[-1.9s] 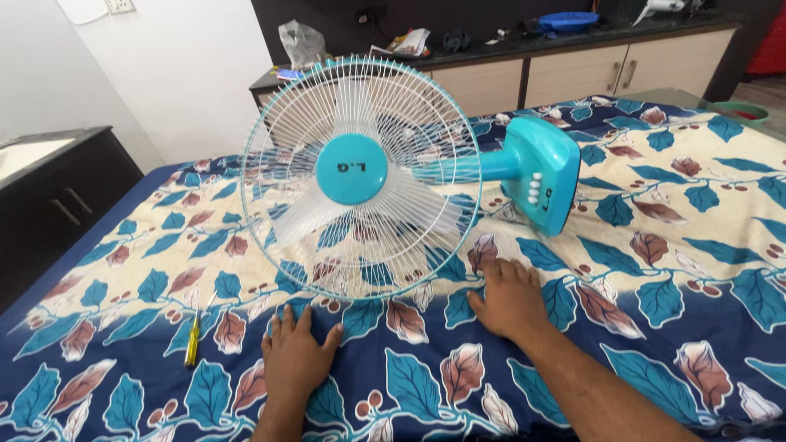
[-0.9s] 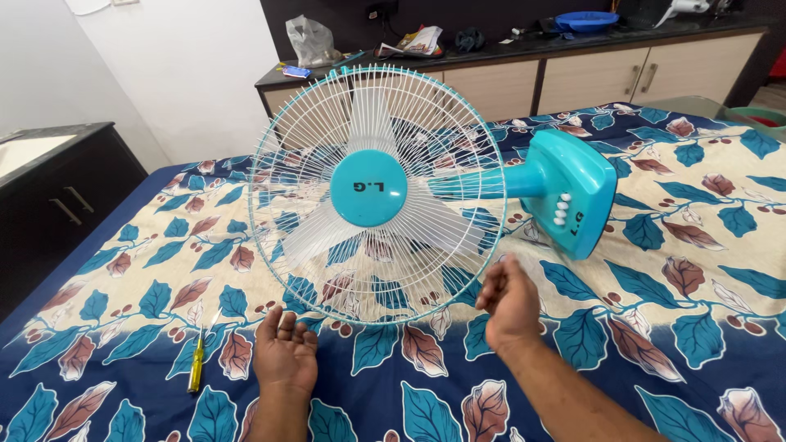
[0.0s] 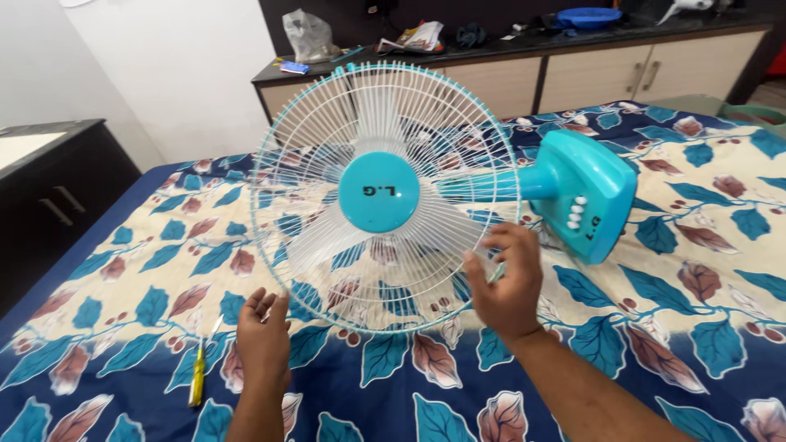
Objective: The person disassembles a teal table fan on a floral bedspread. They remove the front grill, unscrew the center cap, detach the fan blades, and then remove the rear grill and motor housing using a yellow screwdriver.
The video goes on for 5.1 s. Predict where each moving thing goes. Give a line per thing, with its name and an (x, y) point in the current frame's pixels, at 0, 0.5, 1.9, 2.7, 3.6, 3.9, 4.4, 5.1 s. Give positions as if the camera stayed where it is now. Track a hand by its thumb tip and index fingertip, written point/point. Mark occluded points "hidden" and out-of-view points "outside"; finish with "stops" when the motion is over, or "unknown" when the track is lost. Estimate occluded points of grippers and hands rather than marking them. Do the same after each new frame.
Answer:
white wire front grill with teal cap: (378, 193) (382, 188) (379, 191) (380, 191) (367, 207) (357, 202) (192, 217) (96, 341)
left hand: (281, 295)/(266, 291) (304, 273)/(276, 271) (375, 335)/(371, 327) (374, 334)/(369, 330) (273, 322)/(297, 329) (271, 329)/(293, 334) (164, 377)/(189, 376) (125, 439)/(120, 431)
right hand: (470, 255)/(486, 243) (498, 233)/(520, 217) (406, 365)/(416, 315) (391, 368)/(396, 333) (394, 401)/(397, 339) (401, 406)/(395, 344) (405, 380)/(394, 348) (383, 403)/(373, 375)

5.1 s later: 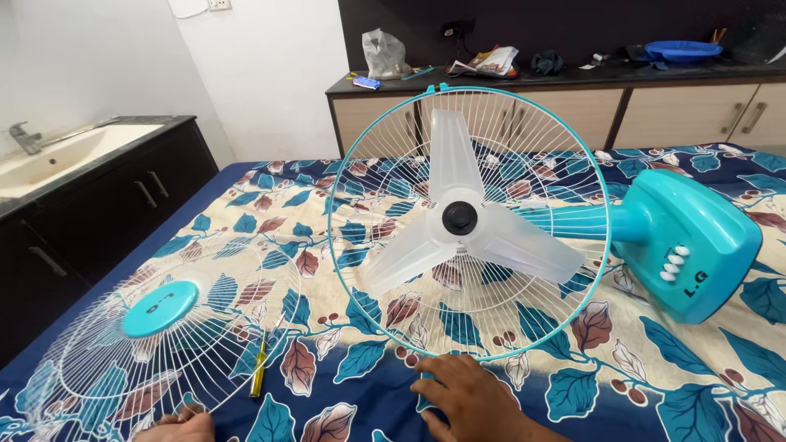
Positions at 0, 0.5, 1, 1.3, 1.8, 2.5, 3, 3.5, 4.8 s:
teal table fan: (526, 225) (526, 225) (526, 225) (526, 225) (509, 216) (509, 172) (505, 176) (508, 166) (508, 166)
white wire front grill with teal cap: (161, 314) (179, 309) (186, 308) (193, 305) stops
left hand: (174, 410)/(172, 401) (179, 387)/(185, 382) (263, 339)/(226, 345) (348, 304)/(334, 305) (370, 310)/(372, 297) (381, 232)/(392, 226) (394, 235)/(393, 229) (363, 267)/(360, 260) (167, 395)/(141, 389)
right hand: (427, 419)/(419, 388) (429, 415)/(428, 390) (483, 352)/(486, 342) (616, 292)/(666, 272) (650, 263)/(678, 256) (640, 226)/(656, 218) (631, 218)/(665, 208) (564, 234)/(602, 212) (270, 388)/(253, 347)

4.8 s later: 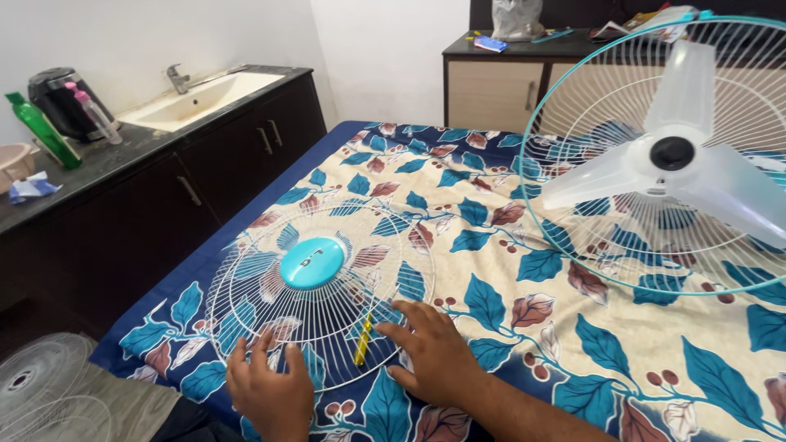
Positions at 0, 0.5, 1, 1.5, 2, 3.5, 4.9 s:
white wire front grill with teal cap: (313, 268) (313, 268) (316, 266) (331, 247) (350, 224) (559, 394) (553, 403)
yellow screwdriver: (364, 338) (364, 338) (364, 338) (364, 338) (364, 338) (390, 314) outside
left hand: (291, 350)/(269, 338) (295, 346)/(255, 339) (202, 348)/(212, 359) (215, 311)/(246, 307) (295, 261)/(291, 222) (377, 318)/(397, 322) (572, 416)/(595, 364)
right hand: (393, 372)/(381, 326) (369, 379)/(367, 332) (367, 379)/(375, 346) (394, 328)/(400, 289) (497, 259)/(485, 225) outside outside

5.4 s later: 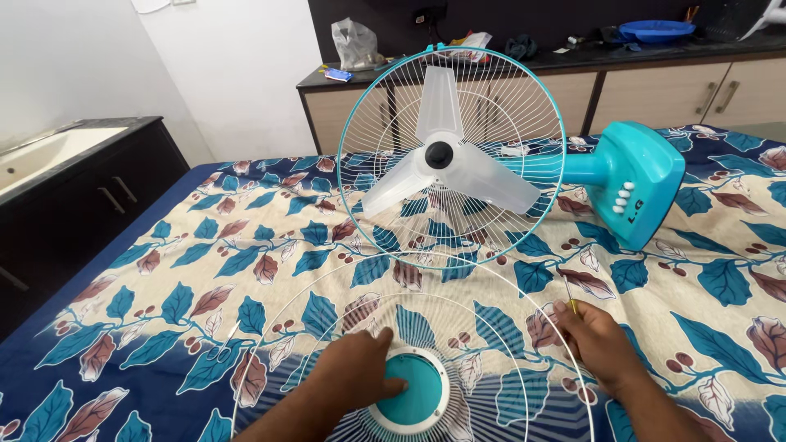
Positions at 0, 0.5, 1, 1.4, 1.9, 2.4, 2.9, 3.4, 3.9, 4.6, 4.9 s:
yellow screwdriver: (572, 304) (577, 326) (577, 322) (581, 315) (587, 323) (596, 326) (592, 335) (611, 296) (494, 345) (451, 307) (446, 280)
left hand: (401, 392)/(384, 343) (304, 322)/(285, 312) (249, 341)/(266, 366) (245, 372)/(263, 397) (266, 352)/(273, 374) (283, 342)/(275, 339) (398, 434)/(422, 415) (404, 429)/(421, 413) (406, 430)/(413, 389) (422, 425)/(432, 391) (418, 417)/(429, 392)
right hand: (558, 307)/(551, 326) (549, 309)/(547, 331) (555, 307)/(548, 321) (556, 294)/(545, 305) (563, 305)/(554, 317) (562, 308)/(563, 317) (567, 346)/(566, 331) (579, 303)/(602, 312) (498, 360)/(496, 342) (445, 314)/(448, 314) (440, 284)/(459, 254)

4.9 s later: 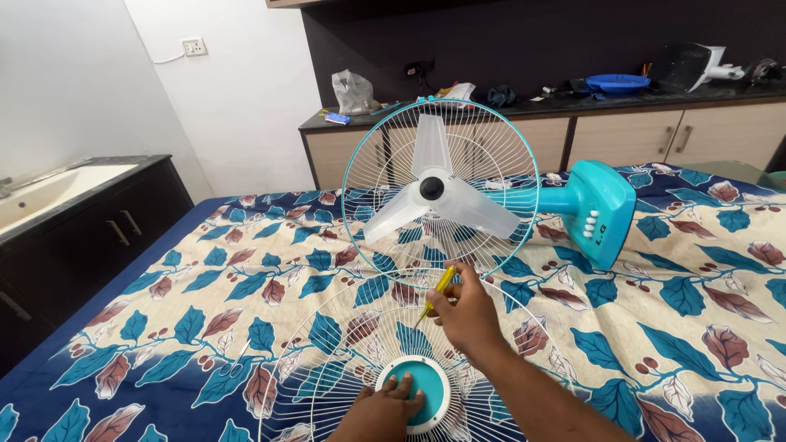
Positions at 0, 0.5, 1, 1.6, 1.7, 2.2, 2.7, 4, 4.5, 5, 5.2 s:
yellow screwdriver: (437, 292) (431, 318) (428, 315) (424, 321) (421, 321) (420, 324) (418, 324) (412, 330) stops
left hand: (413, 420)/(424, 399) (414, 420)/(423, 405) (414, 423)/(424, 407) (416, 418)/(425, 405) (414, 418)/(426, 406) (412, 418)/(426, 404) (414, 422)/(428, 401) (416, 339)/(405, 325) (427, 338)/(412, 330) (425, 338)/(424, 325) (418, 337)/(422, 318)
right hand: (432, 294)/(448, 270) (424, 325)/(429, 290) (421, 324)/(426, 293) (417, 333)/(418, 301) (416, 333)/(415, 303) (410, 335)/(408, 302) (407, 333)/(409, 311) (409, 340)/(415, 337) (413, 344)/(420, 343) (413, 350)/(420, 355) (411, 348)/(422, 349)

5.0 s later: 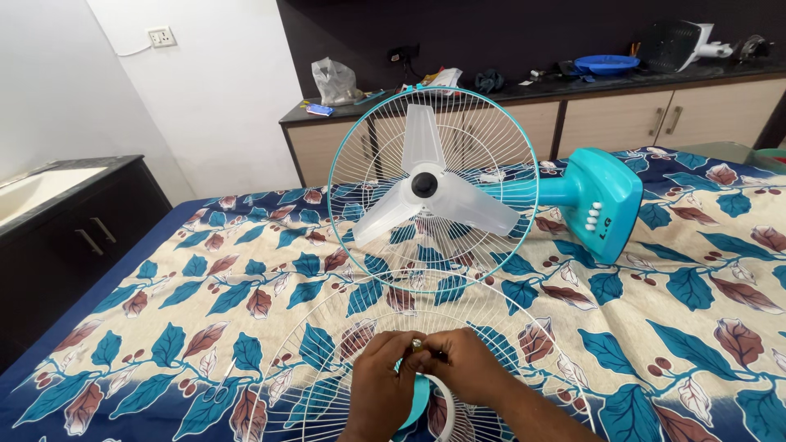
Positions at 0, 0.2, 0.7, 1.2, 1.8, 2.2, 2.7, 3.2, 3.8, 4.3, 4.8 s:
yellow screwdriver: (416, 346) (415, 344) (413, 349) (410, 354) (407, 352) (419, 350) (418, 340) (408, 350) (414, 347) (532, 249) (542, 312)
left hand: (425, 352)/(422, 338) (418, 352)/(420, 330) (420, 355)/(417, 341) (428, 355)/(402, 355) (420, 363)/(413, 348) (415, 358)/(420, 339) (420, 355)/(409, 329) (424, 361)/(410, 334) (413, 348)/(412, 324) (416, 387)/(416, 375) (409, 380)/(403, 371)
right hand: (412, 364)/(419, 369) (409, 363)/(421, 363) (408, 365)/(417, 362) (414, 362)/(418, 359) (414, 373)/(407, 359) (419, 366)/(415, 365) (415, 358)/(415, 354) (416, 365)/(413, 357) (411, 359)/(408, 354) (513, 256)/(510, 262) (528, 316)/(523, 329)

